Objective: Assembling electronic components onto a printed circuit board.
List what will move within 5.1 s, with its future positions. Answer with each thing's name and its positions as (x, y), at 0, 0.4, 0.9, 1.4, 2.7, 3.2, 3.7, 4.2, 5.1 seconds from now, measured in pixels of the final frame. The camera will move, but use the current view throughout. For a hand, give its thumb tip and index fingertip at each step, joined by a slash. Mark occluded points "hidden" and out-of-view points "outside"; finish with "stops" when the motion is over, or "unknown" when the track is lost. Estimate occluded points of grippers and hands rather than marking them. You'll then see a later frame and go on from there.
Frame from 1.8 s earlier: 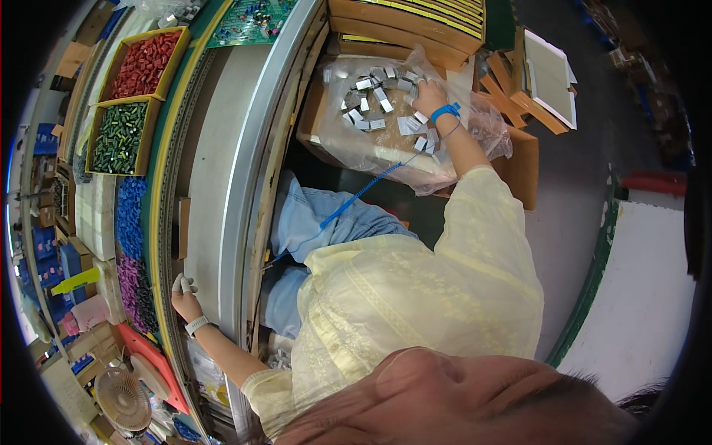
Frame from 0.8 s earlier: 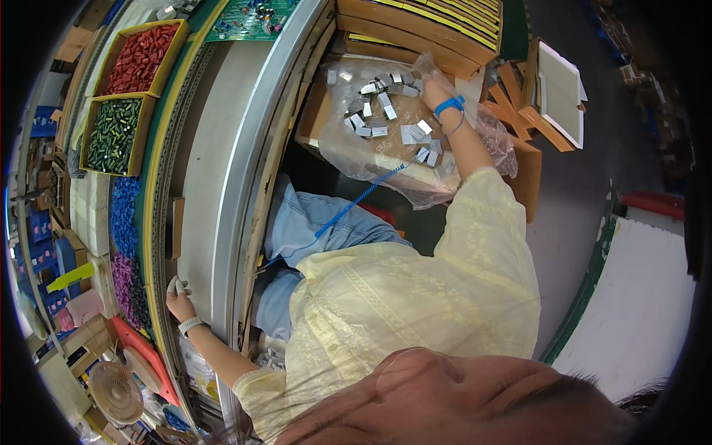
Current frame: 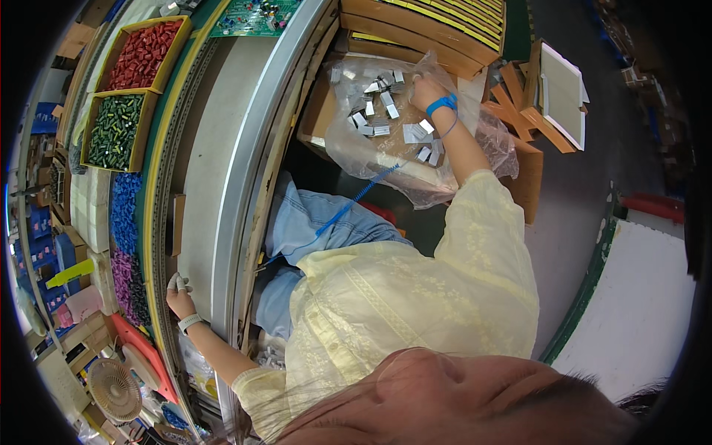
clear plastic bag of metal heat sinks: (407, 129) (407, 129) (407, 129) (407, 129) (395, 127) (396, 128) (394, 124) stops
left hand: (179, 277)/(179, 273) (180, 276)/(180, 271) (180, 276)/(180, 272) (179, 277)/(179, 272) (339, 155)/(338, 153) (339, 148)/(337, 141) (334, 144)/(333, 140) stops
right hand: (416, 91)/(417, 84) (403, 92)/(402, 80) (414, 106)/(414, 92) (409, 121)/(404, 108) (402, 111)/(401, 99) (386, 88)/(386, 77) (402, 96)/(399, 83) (385, 91)/(386, 79) (382, 88)/(380, 78)

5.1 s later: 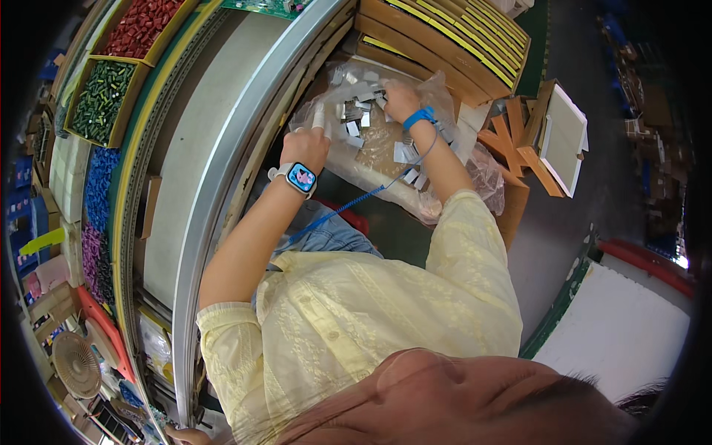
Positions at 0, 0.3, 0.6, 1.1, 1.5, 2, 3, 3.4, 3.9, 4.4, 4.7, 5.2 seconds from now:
left hand: (318, 147)/(316, 146) (318, 145)/(315, 144) (319, 143)/(316, 138) (338, 154)/(339, 140) (328, 162)/(325, 144) (319, 149)/(314, 152) unknown
right hand: (383, 98)/(383, 88) (398, 101)/(399, 92) (396, 98)/(394, 89) (375, 98)/(373, 87) (376, 100)/(378, 90) (400, 115)/(404, 105) (374, 123)/(373, 114) (395, 120)/(397, 105) (364, 144)/(369, 131) (351, 131)/(355, 119) (358, 135)/(359, 128) (336, 117)/(348, 102)

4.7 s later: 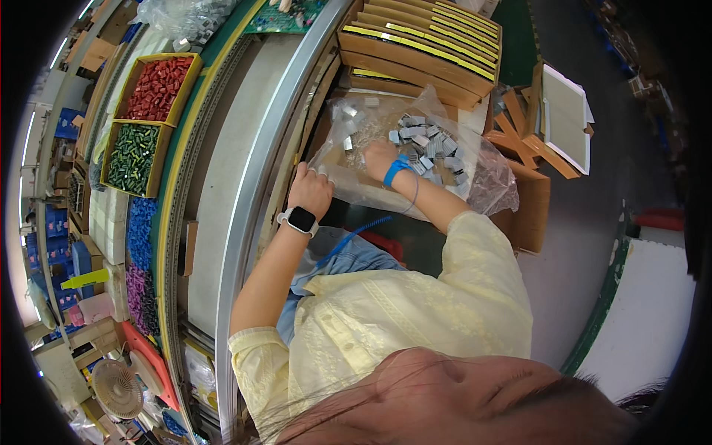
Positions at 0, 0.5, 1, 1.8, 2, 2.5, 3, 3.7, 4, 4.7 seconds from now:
left hand: (324, 188)/(322, 188) (324, 188)/(322, 188) (323, 187)/(322, 187) (327, 185)/(325, 185) (326, 185)/(323, 185) (322, 185)/(320, 184) (316, 181)/(316, 177) (315, 167)/(313, 165) stops
right hand: (370, 162)/(369, 156) (346, 149)/(354, 133) (356, 143)/(357, 130) (348, 132)/(351, 120) (355, 142)/(357, 133) (359, 126)/(358, 114) (352, 121)/(350, 110) (357, 127)/(355, 122) (355, 121)/(353, 116) (350, 115)/(345, 104)

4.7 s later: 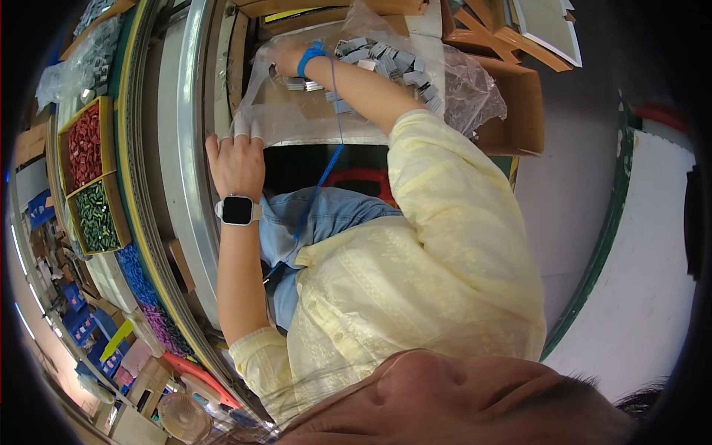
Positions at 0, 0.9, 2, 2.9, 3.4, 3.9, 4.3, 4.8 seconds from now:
clear plastic bag of metal heat sinks: (354, 85) (355, 85) (343, 97) (296, 8) hidden hidden hidden hidden
left hand: (250, 145)/(251, 146) (244, 149)/(245, 144) (285, 182)/(283, 176) (172, 162)/(162, 148) (182, 169)/(182, 171) (200, 166)/(197, 168) stops
right hand: (282, 65)/(273, 55) (271, 71)/(264, 64) (436, 19)/(439, 15) outside (174, 139)/(171, 147) (180, 131)/(172, 145) stops

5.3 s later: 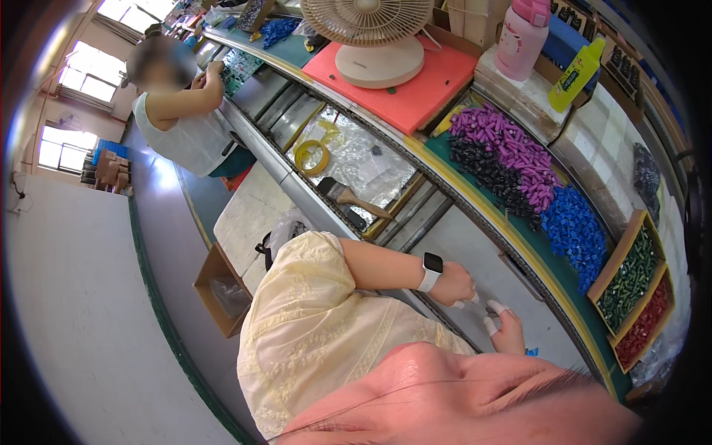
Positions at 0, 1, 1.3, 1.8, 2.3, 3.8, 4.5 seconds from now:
left hand: (456, 305)/(468, 300) (456, 306)/(459, 298) (456, 305)/(463, 300) (456, 306)/(459, 298) (457, 306)/(459, 298) (456, 304)/(458, 296) (422, 214)/(430, 199)
right hand: (486, 321)/(491, 303) (485, 323)/(490, 304) (484, 324)/(490, 305) (484, 325)/(490, 305) (484, 325)/(490, 306) (485, 324)/(490, 306) (506, 305)/(510, 292)

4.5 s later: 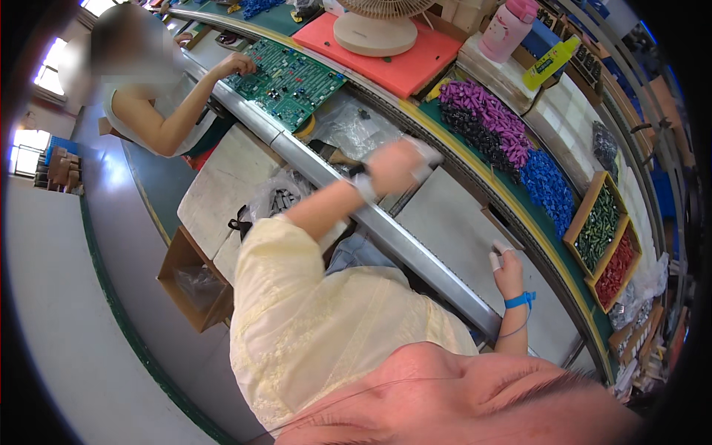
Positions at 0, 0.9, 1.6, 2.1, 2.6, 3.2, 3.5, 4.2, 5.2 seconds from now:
green printed circuit board: (284, 82) (307, 92) (378, 149) (437, 198) (447, 208) stops
small blue capacitor: hidden hidden hidden hidden (527, 192) (503, 201) (480, 209) (473, 215) (477, 224)
small blue capacitor: hidden hidden hidden hidden (536, 203) (500, 215) (482, 223) (490, 216) hidden
left hand: (417, 170)/(423, 155) (275, 88)/(270, 76) (337, 129)/(339, 114) (399, 186)/(407, 176) (523, 195)/(528, 192) (500, 203)/(502, 196) (474, 211)/(483, 207) (472, 215)/(476, 210) (476, 221)/(476, 220)
right hand: (493, 255)/(495, 243) (508, 261)/(509, 253) (599, 268)/(604, 261) (574, 234)/(577, 225) (535, 206)/(537, 204) (500, 222)/(502, 216) (483, 227)/(483, 221) (497, 220)/(497, 213) (529, 194)/(531, 194)

